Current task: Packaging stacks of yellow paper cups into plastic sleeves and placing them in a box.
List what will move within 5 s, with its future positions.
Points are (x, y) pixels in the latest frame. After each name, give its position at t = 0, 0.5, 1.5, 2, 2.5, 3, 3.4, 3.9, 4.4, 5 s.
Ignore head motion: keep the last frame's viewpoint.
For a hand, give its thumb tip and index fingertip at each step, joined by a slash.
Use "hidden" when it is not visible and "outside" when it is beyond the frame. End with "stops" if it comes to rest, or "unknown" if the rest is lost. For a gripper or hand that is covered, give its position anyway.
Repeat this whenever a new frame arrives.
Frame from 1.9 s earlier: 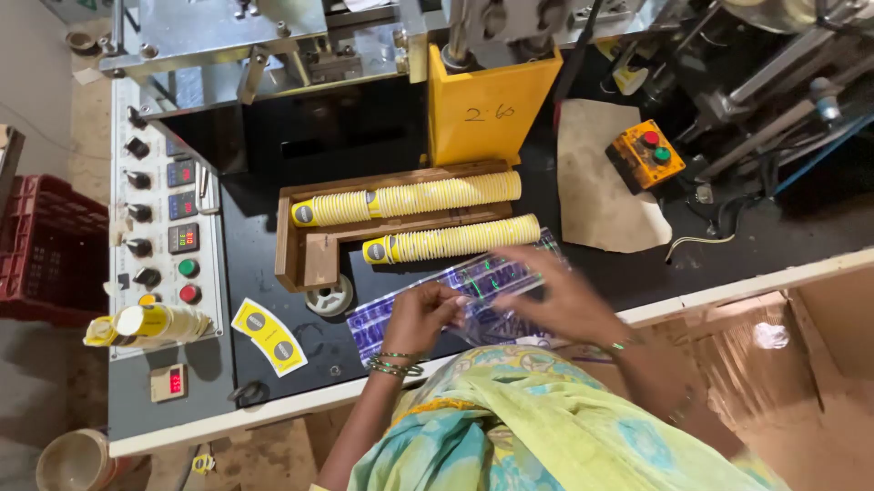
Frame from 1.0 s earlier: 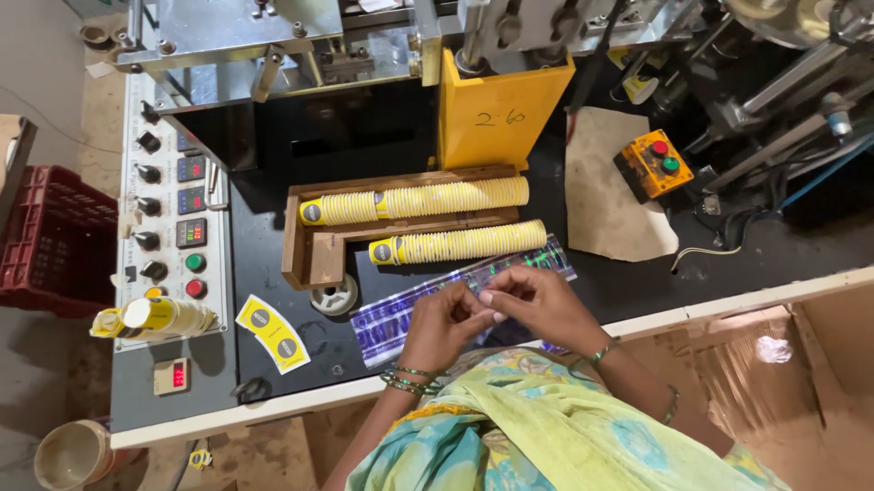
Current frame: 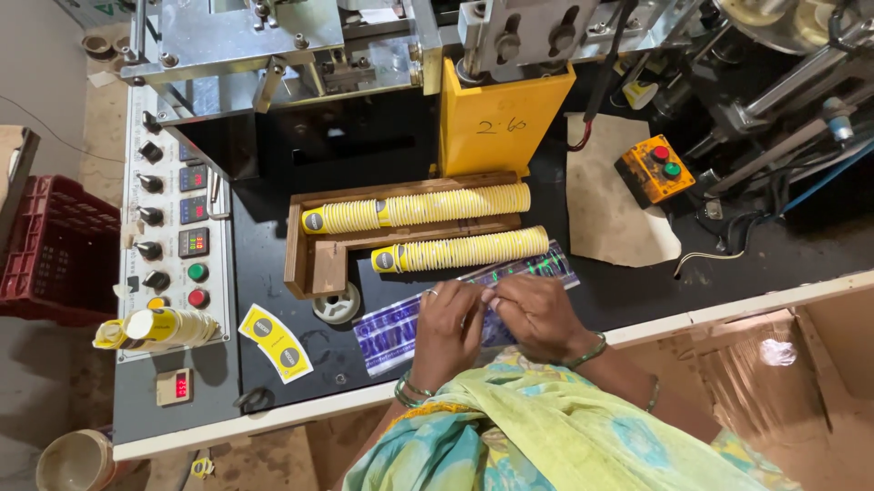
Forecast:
long stack of yellow paper cups: (393, 211) (393, 211) (393, 202) (392, 203) (385, 210) (400, 231) (475, 269) (453, 284) (465, 266) (426, 311)
short stack of yellow paper cups: hidden hidden hidden (506, 160) (501, 195) stops
clear plastic sleeve with purple print: (489, 307) (442, 310) (471, 279) (462, 278) (376, 284) (389, 289) (389, 311) (290, 226) (425, 180) (427, 311)
left hand: (484, 302)/(486, 291) (414, 273)/(408, 283) (475, 231)/(467, 233) (451, 227)/(444, 218) (328, 230)/(321, 235) (344, 243)/(338, 234) (417, 219)/(420, 210) (394, 121)/(389, 92) (457, 255)/(455, 241) (537, 317)/(541, 285)
right hand: (497, 300)/(497, 299) (524, 207)/(531, 188) (485, 212)/(489, 175) (516, 192)/(523, 171) (472, 208)/(473, 192) (483, 239)/(490, 235) (440, 226)/(444, 162) (415, 233)/(399, 162) (514, 206)/(476, 208) (535, 327)/(513, 253)

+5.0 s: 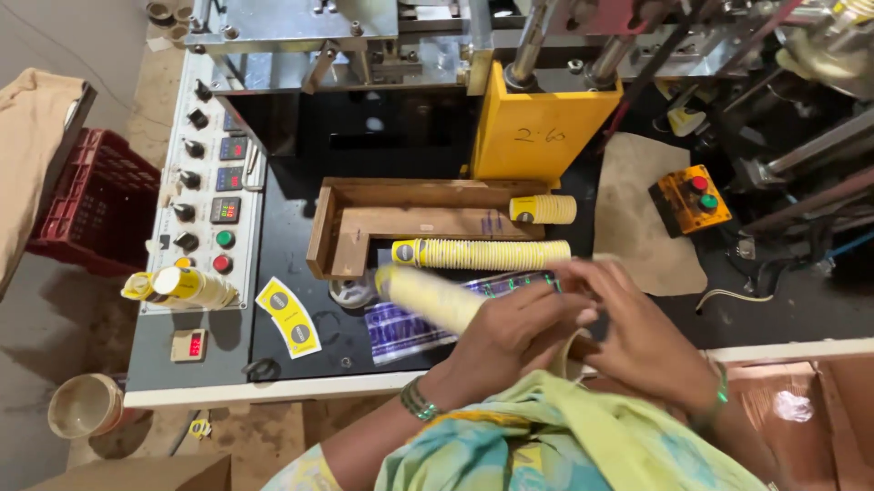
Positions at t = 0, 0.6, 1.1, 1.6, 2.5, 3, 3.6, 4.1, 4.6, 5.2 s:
long stack of yellow paper cups: (464, 314) (570, 313) (545, 273) (562, 305) (517, 327) (532, 304) (515, 329) (514, 323) (505, 341) (502, 339)
clear plastic sleeve with purple print: (464, 314) (563, 301) (551, 280) (562, 291) (517, 318) (531, 304) (514, 328) (513, 322) (504, 340) (501, 338)
left hand: (578, 334)/(588, 303) (553, 374)/(540, 240) (561, 275)/(571, 230) (565, 284)/(562, 256) (529, 301)/(531, 280) (518, 243)/(514, 235) (517, 259)/(524, 245) (515, 265)/(518, 251) (532, 292)/(527, 279) (521, 293)/(516, 279)
right hand: (570, 344)/(555, 266) (587, 263)/(585, 254) (606, 307)/(607, 279) (678, 280)/(655, 228) (555, 291)/(559, 281) (527, 238)/(553, 218) (536, 262)/(549, 229) (540, 277)/(566, 264) (554, 298)/(553, 281) (548, 299)/(563, 264)

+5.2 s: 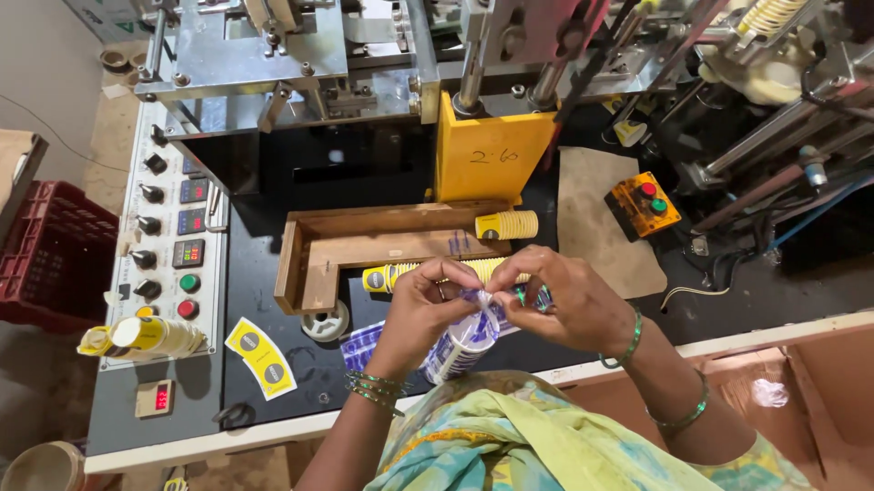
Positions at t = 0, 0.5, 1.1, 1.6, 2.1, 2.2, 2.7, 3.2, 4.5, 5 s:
long stack of yellow paper cups: (460, 346) (467, 343) (467, 342) (508, 312) (296, 411) outside outside hidden hidden hidden
long stack of yellow paper cups: (451, 273) (451, 273) (451, 273) (451, 273) (451, 273) (451, 273) (451, 273) (412, 285) (377, 221) (372, 225)
short stack of yellow paper cups: (507, 225) (507, 225) (507, 225) (507, 225) (432, 251) (419, 255) (315, 254) (315, 254) hidden hidden
clear plastic sleeve with purple print: (460, 346) (467, 343) (467, 342) (508, 312) (296, 411) outside outside hidden hidden hidden
left hand: (477, 301)/(471, 288) (482, 315)/(477, 295) (482, 303)/(475, 286) (484, 371)/(472, 313) (336, 468)/(307, 464) outside outside (380, 304)/(388, 269) (423, 224)/(420, 214) (447, 225)/(437, 208)
right hand: (500, 304)/(509, 268) (502, 313)/(511, 276) (501, 289)/(499, 287) (560, 228)/(561, 230) unknown

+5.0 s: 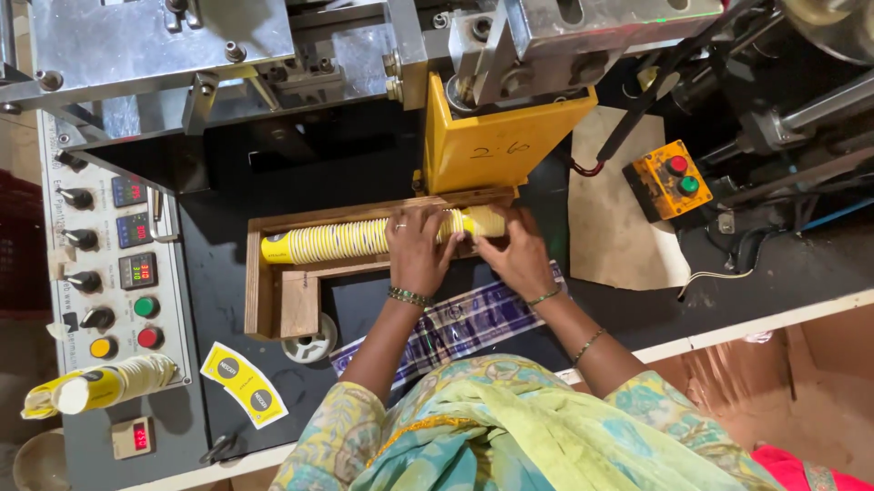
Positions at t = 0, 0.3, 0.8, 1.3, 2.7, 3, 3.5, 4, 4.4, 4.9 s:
long stack of yellow paper cups: (362, 239) (362, 259) stops
short stack of yellow paper cups: (478, 221) (497, 244) stops
clear plastic sleeve with purple print: hidden (465, 327) (457, 351) (505, 341) (455, 383) (448, 392) (462, 405) (471, 416) (478, 402) (482, 401)
left hand: (456, 234)/(443, 214) (422, 331)/(410, 318) (438, 394)/(417, 361) (355, 369)/(354, 353) (419, 395)/(411, 398) (435, 419)/(434, 399) (454, 402)/(448, 404) (472, 414)/(463, 417) (474, 402)/(465, 405) (486, 410)/(476, 410)
right hand: (478, 239)/(495, 203) (534, 292)/(544, 277) (526, 338)/(534, 330) (636, 335)/(637, 298) (491, 386)/(488, 332) (460, 391)/(461, 383) (462, 404)/(465, 390) (461, 402)/(478, 396) (500, 379)/(502, 360) (487, 398)/(486, 382)

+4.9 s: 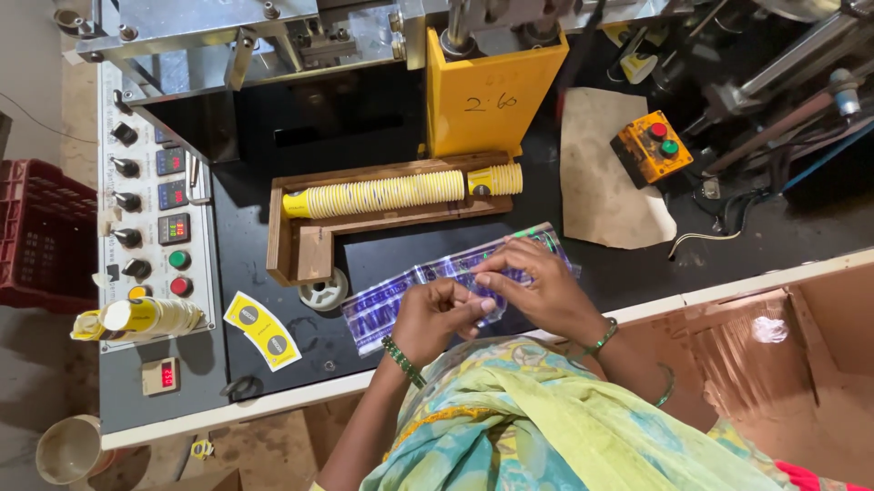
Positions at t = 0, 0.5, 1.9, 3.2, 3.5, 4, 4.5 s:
long stack of yellow paper cups: (374, 194) (374, 194) (374, 194) (374, 194) (370, 202) (442, 232) (471, 258)
clear plastic sleeve with purple print: (481, 293) (477, 282) (436, 256) (444, 260) (397, 284) (396, 246) (396, 176)
left hand: (486, 306)/(477, 310) (482, 291)/(469, 298) (417, 236)/(425, 238) (386, 243)/(386, 247) (315, 234)/(311, 237) (380, 219)/(382, 212) (364, 81)/(364, 69)
right hand: (484, 281)/(483, 270) (488, 294)/(492, 274) (453, 253)/(456, 237) (442, 299)/(455, 296) (463, 211)/(471, 194) (458, 246)/(449, 203) (445, 198)/(423, 148)

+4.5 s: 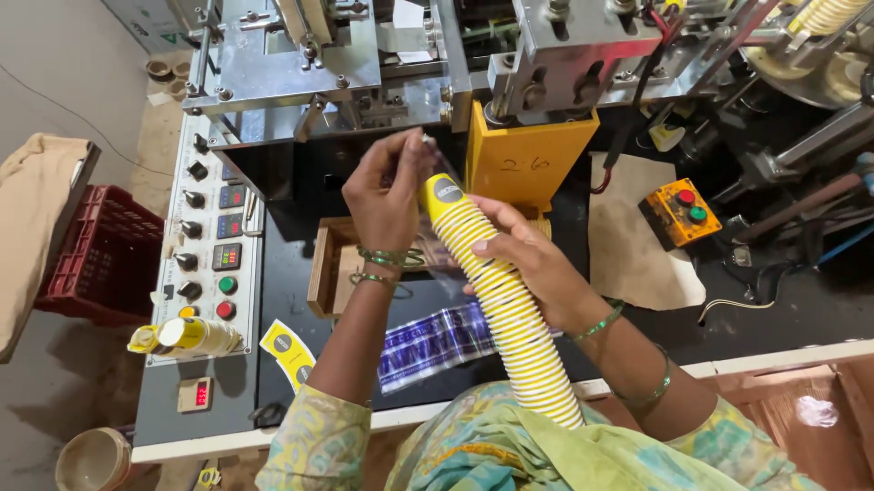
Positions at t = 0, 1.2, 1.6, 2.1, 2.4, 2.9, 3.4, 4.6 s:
long stack of yellow paper cups: (503, 300) (511, 321) (492, 353) (481, 368) (486, 369) (511, 330) (540, 340) (550, 351)
clear plastic sleeve with purple print: (437, 225) (471, 203) (466, 346) (459, 341) (472, 333) (459, 290) (494, 305) (541, 189)
left hand: (416, 145)/(417, 136) (491, 242)/(499, 226) (546, 395)/(557, 372) (456, 295)/(449, 297) (479, 296)/(471, 297) (442, 245)/(456, 239) (473, 234)/(494, 235) (495, 159)/(497, 147)
right hand: (480, 247)/(462, 202) (515, 297)/(506, 245) (583, 418)/(564, 379) (552, 371)/(530, 355) (559, 388)/(535, 355) (560, 398)/(545, 351) (558, 319)/(554, 230) (535, 274)/(521, 216)

